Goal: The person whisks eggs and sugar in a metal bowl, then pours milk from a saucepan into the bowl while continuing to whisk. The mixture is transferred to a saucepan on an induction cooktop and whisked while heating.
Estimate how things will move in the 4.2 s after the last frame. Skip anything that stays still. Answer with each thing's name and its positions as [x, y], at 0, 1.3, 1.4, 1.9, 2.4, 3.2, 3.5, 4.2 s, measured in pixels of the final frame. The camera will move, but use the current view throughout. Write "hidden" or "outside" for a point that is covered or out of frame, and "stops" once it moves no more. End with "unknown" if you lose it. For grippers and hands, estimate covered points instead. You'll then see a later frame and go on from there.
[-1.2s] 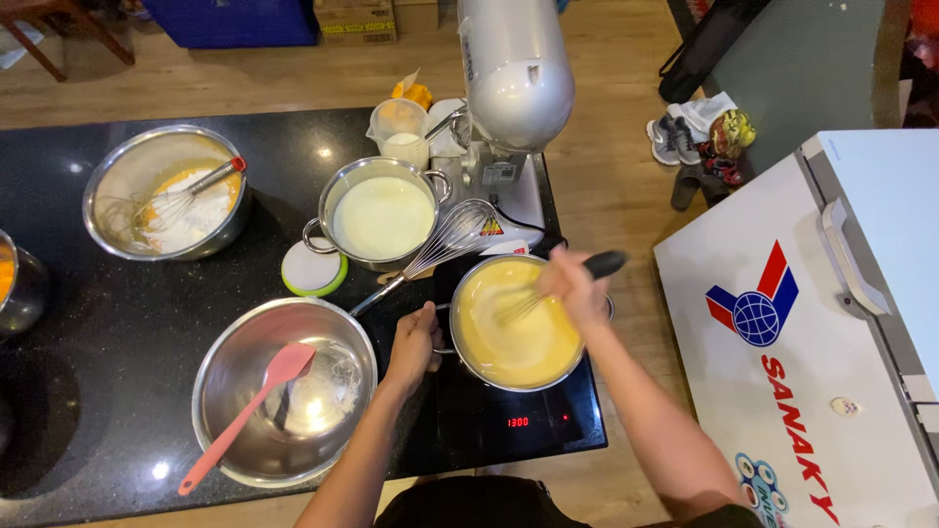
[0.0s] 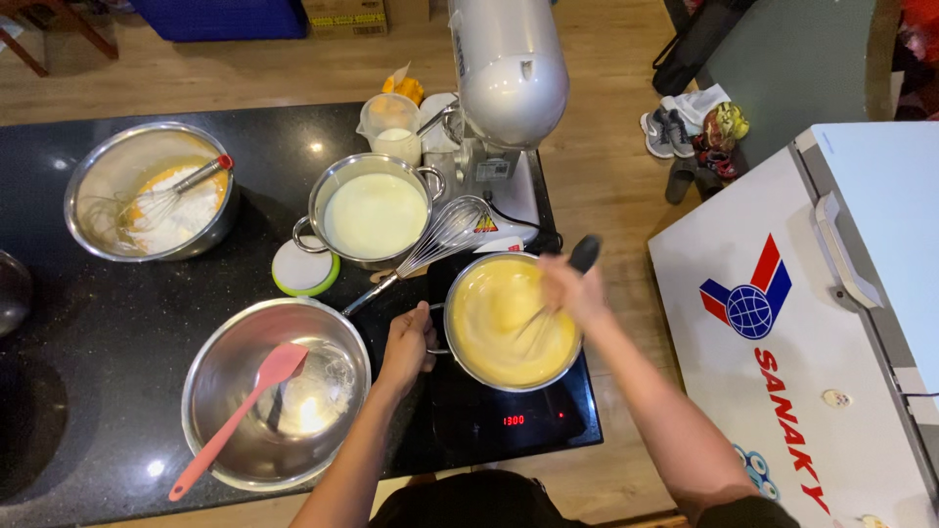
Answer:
wire whisk with black handle: [558, 293] [540, 291] [559, 289] [544, 291] [550, 280] [562, 270] [565, 273] [538, 287]

